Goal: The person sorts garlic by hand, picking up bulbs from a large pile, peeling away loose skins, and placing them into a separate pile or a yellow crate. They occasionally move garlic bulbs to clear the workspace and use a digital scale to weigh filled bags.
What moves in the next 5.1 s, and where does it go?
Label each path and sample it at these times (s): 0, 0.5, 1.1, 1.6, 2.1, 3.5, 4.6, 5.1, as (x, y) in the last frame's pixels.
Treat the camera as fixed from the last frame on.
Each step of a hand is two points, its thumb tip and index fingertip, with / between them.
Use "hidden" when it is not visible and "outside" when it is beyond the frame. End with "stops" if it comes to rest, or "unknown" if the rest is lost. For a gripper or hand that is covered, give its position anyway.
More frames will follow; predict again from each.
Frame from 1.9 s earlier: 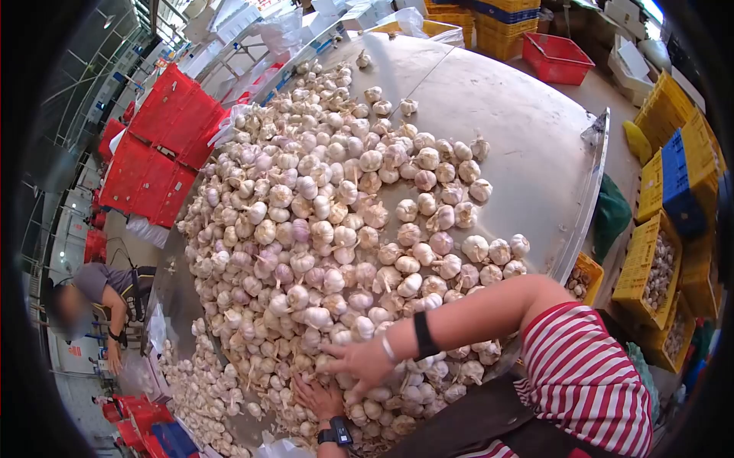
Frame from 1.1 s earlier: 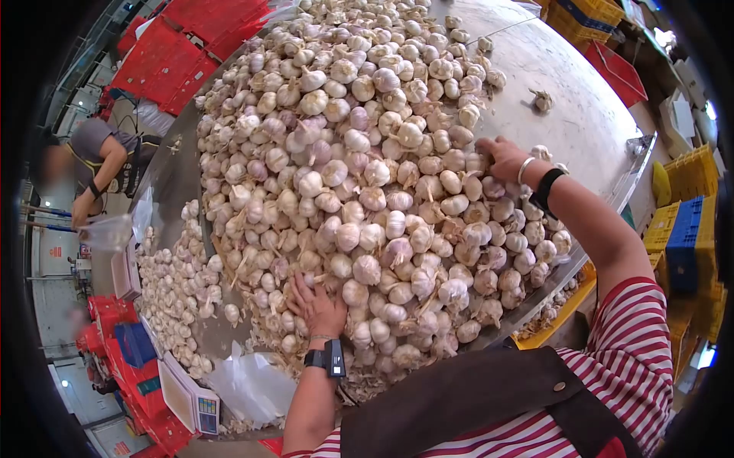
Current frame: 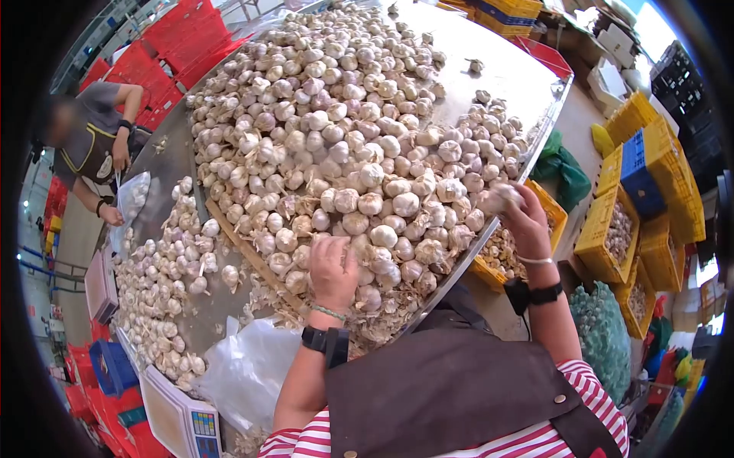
handful of garlic bulbs: hidden (366, 222) (372, 172) (358, 281) (315, 295) hidden hidden hidden
left hand: (356, 252)/(349, 238) (375, 216)/(369, 212) (375, 178)/(370, 161) (339, 252)/(369, 247) (291, 280)/(323, 260) (164, 310)/(153, 307) (214, 283)/(224, 287) (419, 280)/(413, 271)
right hand: (508, 202)/(509, 183) (490, 191)/(489, 171) (426, 122)/(415, 126) (392, 154)/(378, 140) (329, 283)/(297, 263) (428, 248)/(439, 255) (423, 252)/(424, 253) (506, 259)/(495, 246)

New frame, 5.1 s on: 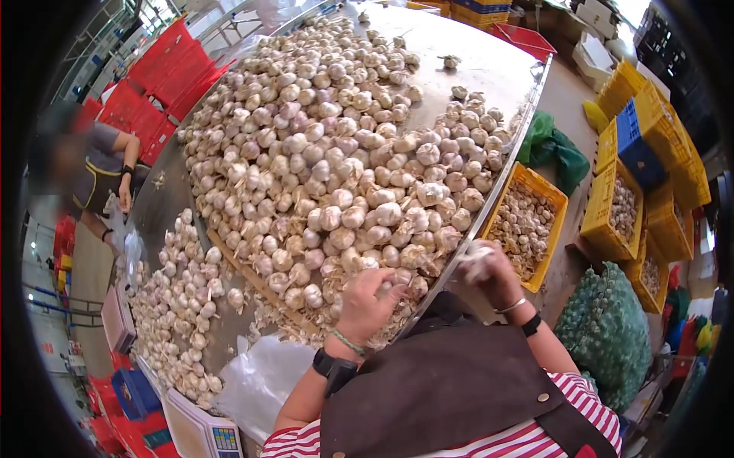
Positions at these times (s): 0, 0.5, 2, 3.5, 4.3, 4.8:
handful of garlic bulbs: hidden hidden (370, 232) (272, 297) hidden hidden
left hand: (400, 287)/(395, 279) (392, 201)/(386, 191) (346, 226)/(372, 212) (243, 299)/(265, 278) (208, 276)/(210, 276) (348, 205)/(340, 189)
right hand: (490, 256)/(478, 244) (477, 178)/(473, 172) (404, 151)/(397, 141) (294, 185)/(298, 183) (316, 179)/(306, 173) (365, 157)/(361, 164)

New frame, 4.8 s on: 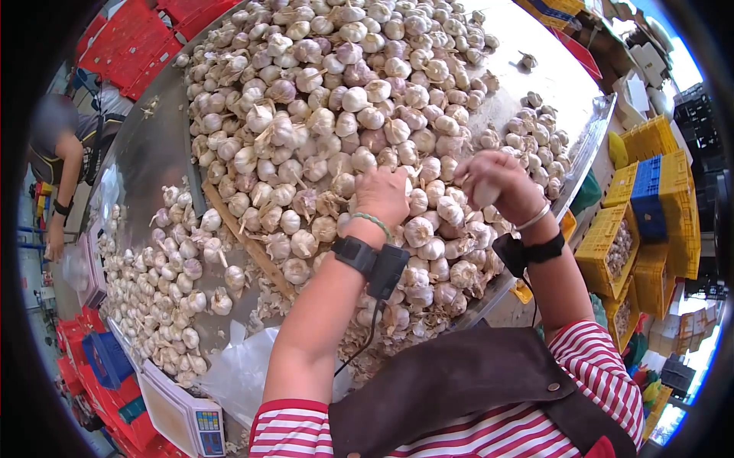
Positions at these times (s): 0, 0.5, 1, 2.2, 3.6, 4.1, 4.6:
handful of garlic bulbs: hidden (345, 259) (396, 232) (190, 303) hidden hidden hidden
pair of garlic bulbs: (486, 191) (491, 205) (495, 220) hidden hidden hidden hidden
handful of pinkish garlic bulbs: hidden hidden hidden hidden (342, 231) (351, 223) (336, 301)
left hand: (405, 197)/(399, 175) (348, 231)/(353, 230) (405, 242)/(396, 218) (162, 303)/(179, 278) (342, 251)/(339, 237) (359, 227)/(358, 216) (313, 281)/(332, 268)
right hand: (476, 168)/(463, 171) (417, 249)/(411, 218) (521, 185)/(472, 182) (416, 272)/(409, 259) (476, 214)/(446, 201) (557, 199)/(539, 180) (397, 198)/(384, 180)

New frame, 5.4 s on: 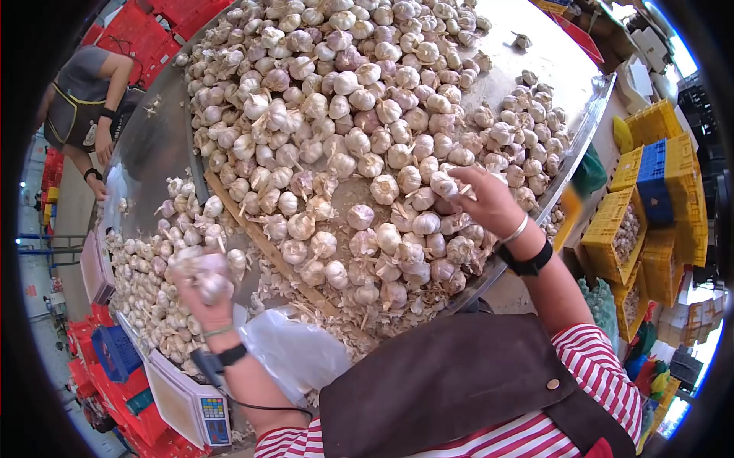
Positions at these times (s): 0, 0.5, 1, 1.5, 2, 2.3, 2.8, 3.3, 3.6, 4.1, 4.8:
large white garlic bulb: hidden hidden (388, 237) (376, 228) (375, 267) (375, 305) (396, 345) (328, 317) (327, 314) (311, 305) (365, 319)
handful of garlic bulbs: hidden hidden (474, 196) (417, 197) (430, 229) (416, 248) (351, 328) (308, 319) (276, 320) hidden hidden
left hand: (181, 265)/(199, 253) (368, 228)/(365, 207) (364, 233)/(368, 229) (380, 238)/(374, 213) (343, 247)/(377, 244) (346, 298)/(362, 286) (321, 303)/(370, 284) (279, 310)/(304, 281) (245, 311)/(264, 294) (276, 297)/(279, 267) (379, 335)/(361, 303)
right hand: (453, 202)/(448, 172) (437, 232)/(424, 220) (466, 171)/(446, 178) (425, 200)/(424, 185) (438, 192)/(411, 210) (429, 222)/(396, 217) (357, 340)/(327, 313) (349, 336)/(323, 317) (354, 327)/(332, 310) (343, 310)/(317, 295) (386, 315)/(362, 294)

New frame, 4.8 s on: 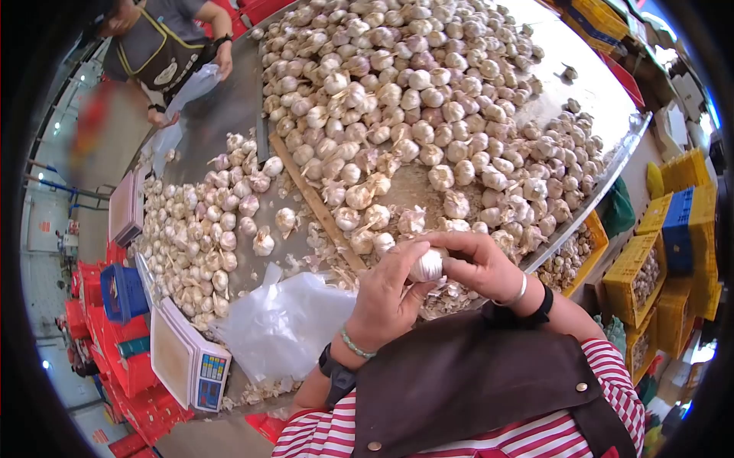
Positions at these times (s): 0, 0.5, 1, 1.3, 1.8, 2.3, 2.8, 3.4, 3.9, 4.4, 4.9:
large white garlic bulb: (425, 264) (556, 269) (562, 282) (561, 277) (559, 276) (568, 274) (572, 273) hidden hidden hidden hidden
right hand: (444, 266)/(423, 245) (573, 269)/(554, 249) (579, 286)/(564, 265) (577, 282)/(562, 261) (575, 284)/(558, 262) (583, 282)/(569, 262) (580, 281)/(572, 268) (591, 197)/(597, 175) (494, 199)/(493, 158) (574, 182)/(576, 144) (534, 197)/(525, 164)

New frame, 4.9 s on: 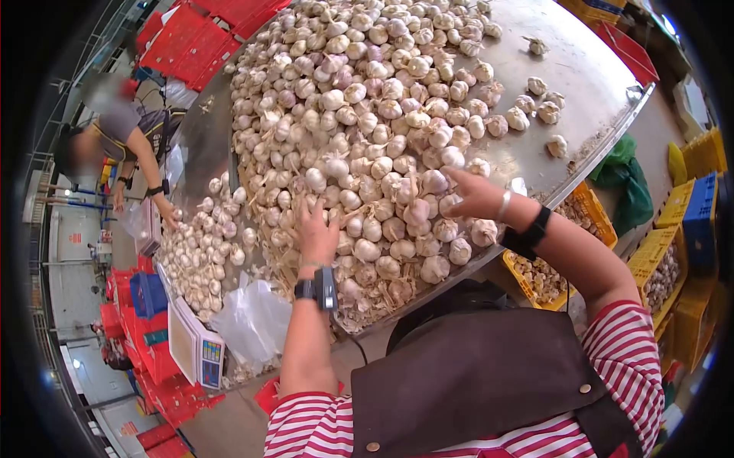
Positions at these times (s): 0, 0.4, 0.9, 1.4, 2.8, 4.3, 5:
white garlic bulb: hidden (366, 231) (367, 239) (348, 319) hidden hidden hidden
white garlic bulb: hidden hidden hidden hidden hidden (222, 200) (277, 218)
left hand: (340, 219)/(321, 202) (375, 243)/(368, 230) (372, 244)/(365, 226) (339, 298)/(352, 301) (211, 269)/(193, 268) (232, 211)/(228, 203) (268, 213)/(276, 204)
right hand: (446, 211)/(443, 171) (442, 219)/(434, 192) (421, 204)/(416, 183) (432, 189)/(428, 178) (380, 294)/(383, 291) (364, 299)/(362, 297) (355, 238)/(355, 228)

